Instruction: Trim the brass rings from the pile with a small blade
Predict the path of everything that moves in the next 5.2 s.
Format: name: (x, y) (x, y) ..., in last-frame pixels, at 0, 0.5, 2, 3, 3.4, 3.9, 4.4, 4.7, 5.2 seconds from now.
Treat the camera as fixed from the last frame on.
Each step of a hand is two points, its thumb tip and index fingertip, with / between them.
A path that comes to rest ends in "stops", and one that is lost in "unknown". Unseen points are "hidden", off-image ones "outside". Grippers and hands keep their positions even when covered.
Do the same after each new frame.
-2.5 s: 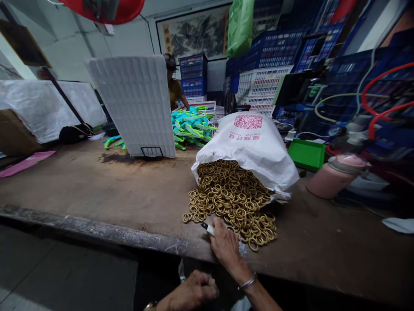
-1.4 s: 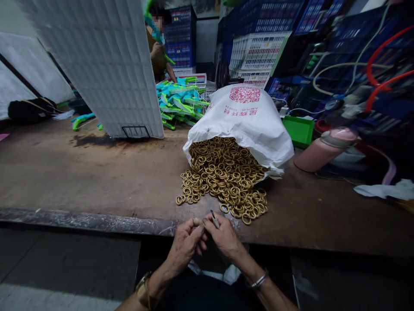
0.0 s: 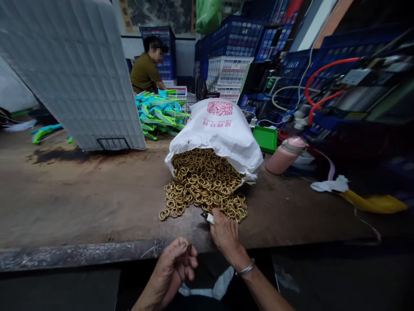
small blade with white handle: (208, 217) (206, 229) (195, 239) (217, 202) (206, 223) (196, 227) (197, 233) (191, 237) (190, 216)
brass ring: (202, 223) (197, 226) (188, 238) (175, 249) hidden hidden hidden hidden hidden
brass ring: hidden hidden hidden hidden (191, 227) (184, 239) (186, 233) (183, 235) (180, 240)
left hand: (188, 243)/(191, 249) (185, 231)/(187, 236) (188, 236)/(187, 245) (179, 232)/(181, 240) (182, 226)/(184, 223) (185, 234)/(184, 242) (182, 232)/(182, 240) (182, 234)/(182, 239) (177, 240)/(178, 247)
right hand: (216, 222)/(213, 218) (202, 228)/(198, 226) (199, 244)/(192, 241) (219, 203)/(218, 203) (196, 223)/(198, 231) (186, 228)/(190, 239) (194, 233)/(192, 239) (195, 242)/(188, 241) (197, 221)/(191, 214)

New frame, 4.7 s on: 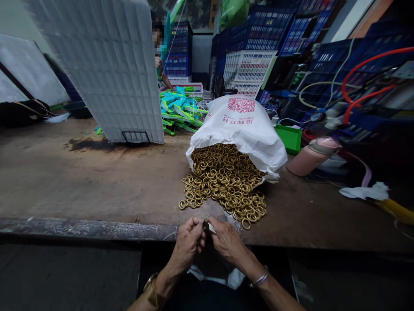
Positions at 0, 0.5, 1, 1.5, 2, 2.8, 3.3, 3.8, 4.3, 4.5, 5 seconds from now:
small blade with white handle: (210, 227) (208, 208) (205, 196) (218, 210) (215, 212) (209, 201) (206, 196) (207, 196) (221, 209) (220, 210) (218, 213)
brass ring: (204, 224) (203, 228) (192, 227) hidden hidden hidden hidden hidden hidden hidden hidden
brass ring: hidden hidden hidden (204, 210) (204, 218) (201, 218) (191, 228) hidden hidden hidden hidden
left hand: (204, 222)/(203, 227) (200, 226)/(201, 234) (192, 219)/(196, 221) (201, 210)/(201, 213) (206, 216)/(205, 225) (203, 217)/(203, 226) (194, 217)/(194, 224) (195, 214)/(197, 221) (207, 223)/(212, 216) (206, 220)/(211, 221) (205, 217)/(205, 228)
right hand: (214, 232)/(206, 230) (216, 214)/(209, 206) (210, 198)/(206, 196) (208, 210)/(208, 216) (206, 213)/(210, 222) unknown

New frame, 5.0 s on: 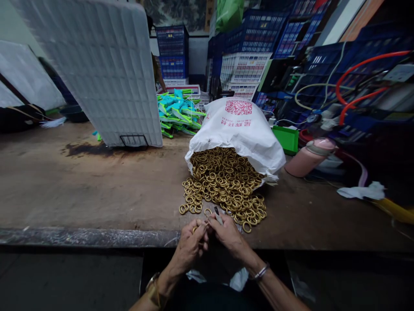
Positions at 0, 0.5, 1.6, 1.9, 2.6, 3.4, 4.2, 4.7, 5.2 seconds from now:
small blade with white handle: (219, 217) (210, 228) (208, 210) (212, 215) (218, 223) (221, 220) (227, 224) (249, 229) (250, 228)
brass ring: (208, 212) (208, 212) hidden hidden (209, 229) (208, 228) (216, 238) (220, 242) hidden
left hand: (206, 222)/(206, 233) (205, 222)/(203, 228) (210, 251)/(211, 253) (212, 256)/(210, 265) (209, 223)/(206, 235) (206, 225)/(206, 234) (215, 237)/(213, 244) (218, 236)/(221, 236) (231, 238)/(228, 240)
right hand: (208, 218)/(210, 225) (215, 233)/(208, 230) (210, 212)/(211, 208) (213, 217)/(211, 217) (209, 221)/(212, 229) (212, 220)/(213, 228) (237, 235)/(229, 227) (249, 230)/(251, 227) (252, 230)/(249, 227)

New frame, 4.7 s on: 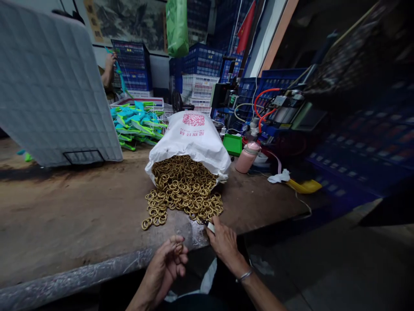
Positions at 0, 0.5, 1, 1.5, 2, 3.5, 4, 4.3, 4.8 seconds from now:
small blade with white handle: (210, 226) (210, 225) (203, 229) (201, 233) (199, 230) (192, 210) (199, 210) (204, 210) (202, 217)
left hand: (178, 241)/(182, 240) (190, 239)/(189, 242) (191, 245)/(196, 236) (193, 244)/(194, 251) (185, 237)/(185, 248) (223, 213)/(220, 219) unknown
right hand: (209, 228)/(211, 224) (211, 226)/(209, 225) (194, 239)/(196, 240) (192, 234)/(195, 246) (190, 230)/(191, 241) (195, 219)/(196, 211) unknown

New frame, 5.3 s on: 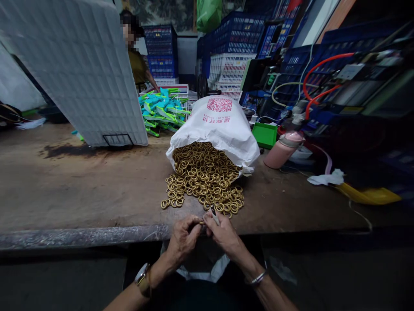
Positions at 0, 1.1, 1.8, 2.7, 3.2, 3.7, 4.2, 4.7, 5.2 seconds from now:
small blade with white handle: (215, 217) hidden (206, 195) (207, 210) (208, 208) (208, 214) (208, 211) (207, 213) (201, 221)
brass ring: (202, 222) (210, 226) (190, 227) hidden hidden hidden hidden hidden hidden
left hand: (202, 225)/(207, 229) (209, 226)/(206, 236) (191, 219)/(194, 221) (195, 209)/(193, 215) (194, 217)/(200, 213) (197, 214)/(196, 221) (195, 222)/(199, 219) (199, 215)/(198, 227) (197, 216)/(196, 224)

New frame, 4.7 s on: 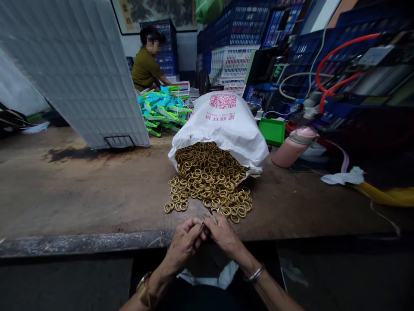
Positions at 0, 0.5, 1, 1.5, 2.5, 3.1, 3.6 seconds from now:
small blade with white handle: (213, 219) (207, 226) (208, 210) (208, 206) (212, 211) stops
brass ring: (202, 224) (199, 223) (196, 230) (185, 234) hidden hidden hidden
left hand: (204, 222)/(204, 234) (202, 222)/(201, 231) (195, 224)/(201, 237) (188, 218)/(189, 225) (196, 216)/(197, 218) (195, 215)/(195, 221) (194, 216)/(194, 223)
right hand: (204, 215)/(206, 227) (210, 229)/(205, 231) (214, 214)/(210, 208) (211, 209)/(209, 209) (201, 211)/(202, 218) (200, 215)/(202, 221) (200, 217)/(202, 222)

